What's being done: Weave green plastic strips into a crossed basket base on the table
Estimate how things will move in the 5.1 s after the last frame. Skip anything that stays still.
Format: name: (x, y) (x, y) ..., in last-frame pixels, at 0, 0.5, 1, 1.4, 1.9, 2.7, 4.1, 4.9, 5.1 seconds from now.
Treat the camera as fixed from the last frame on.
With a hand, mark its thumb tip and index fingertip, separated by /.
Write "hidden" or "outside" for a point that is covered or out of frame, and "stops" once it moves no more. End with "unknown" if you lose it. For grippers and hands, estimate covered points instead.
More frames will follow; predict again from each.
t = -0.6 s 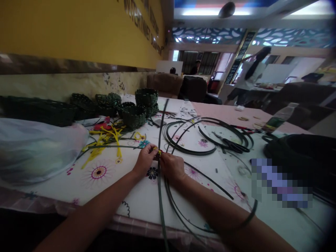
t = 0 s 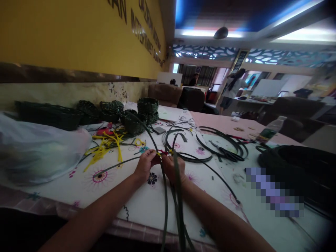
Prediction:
crossed green plastic strips with twist ties: (164, 154) (166, 153) (160, 151) (159, 147) (169, 164) (168, 166) stops
left hand: (158, 152)/(156, 154) (159, 155)/(161, 154) (153, 149)/(150, 149) (152, 145)/(149, 146) (166, 154)/(161, 157) (164, 157)/(160, 160) (167, 159)/(164, 162) (164, 157)/(163, 158) (164, 157)/(163, 158)

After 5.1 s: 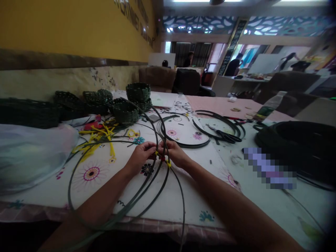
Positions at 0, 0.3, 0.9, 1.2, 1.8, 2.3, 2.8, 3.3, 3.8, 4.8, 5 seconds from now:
crossed green plastic strips with twist ties: (162, 158) (162, 159) (161, 159) (161, 161) (159, 158) (159, 160) (158, 161) (160, 160) (161, 162) (152, 149) (152, 150)
left hand: (158, 148)/(158, 148) (159, 149)/(156, 150) (156, 148)/(154, 150) (156, 150)/(152, 146) (157, 145)/(153, 144) (156, 145)/(155, 146) (157, 146)/(154, 147) (156, 145)/(153, 146) (155, 146)/(154, 147) (143, 140)/(143, 142) (145, 141)/(146, 144)
right hand: (157, 149)/(160, 151) (156, 150)/(160, 151) (156, 152)/(160, 153) (155, 153)/(159, 155) (156, 152)/(155, 151) (156, 154)/(154, 152) (155, 153)/(157, 155) (156, 152)/(158, 154) (157, 152)/(159, 153) (162, 140)/(158, 145) (155, 149)/(157, 153)

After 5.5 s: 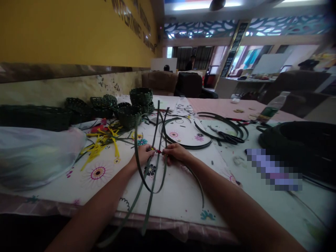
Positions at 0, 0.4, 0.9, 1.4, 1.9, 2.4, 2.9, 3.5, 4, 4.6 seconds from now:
left hand: (155, 151)/(156, 152) (155, 153)/(149, 145) (157, 163)/(162, 153) (161, 167)/(162, 154) (160, 170)/(162, 154) (160, 171)/(162, 154) (160, 172)/(163, 156) (160, 171)/(166, 161) (160, 170)/(163, 158) (154, 163)/(153, 163)
right hand: (161, 152)/(166, 153) (164, 153)/(170, 155) (164, 154)/(169, 155) (168, 158)/(166, 158) (168, 156)/(168, 158) (167, 157)/(169, 159) (166, 161)/(168, 158) (185, 140)/(181, 138) (156, 163)/(155, 145) (154, 165)/(154, 151)

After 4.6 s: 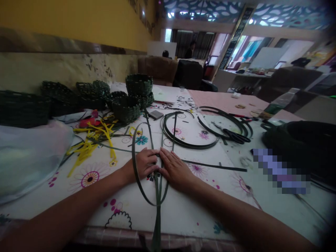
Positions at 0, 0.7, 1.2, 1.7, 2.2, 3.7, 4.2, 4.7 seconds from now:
left hand: (158, 168)/(157, 167) (156, 164)/(155, 164) (153, 166)/(153, 163) (152, 155)/(151, 158) (153, 154)/(152, 157) (147, 154)/(151, 152) (94, 181)/(101, 180) (128, 108)/(129, 106)

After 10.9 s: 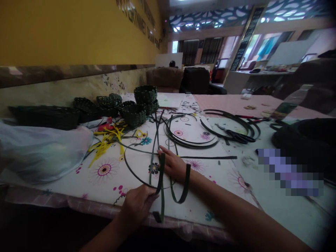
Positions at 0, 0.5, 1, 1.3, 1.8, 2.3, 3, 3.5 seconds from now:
left hand: (154, 193)/(156, 196) (157, 197)/(161, 199) (145, 172)/(152, 161) (154, 164)/(157, 148) (154, 164)/(157, 153) (154, 164)/(157, 154) (154, 165)/(158, 151) (154, 164)/(160, 153)
right hand: (160, 165)/(157, 152) (151, 169)/(150, 154) (151, 169)/(150, 155) (151, 170)/(151, 151) (161, 162)/(158, 150) (161, 163)/(158, 152) (161, 162)/(158, 152) (163, 164)/(159, 166)

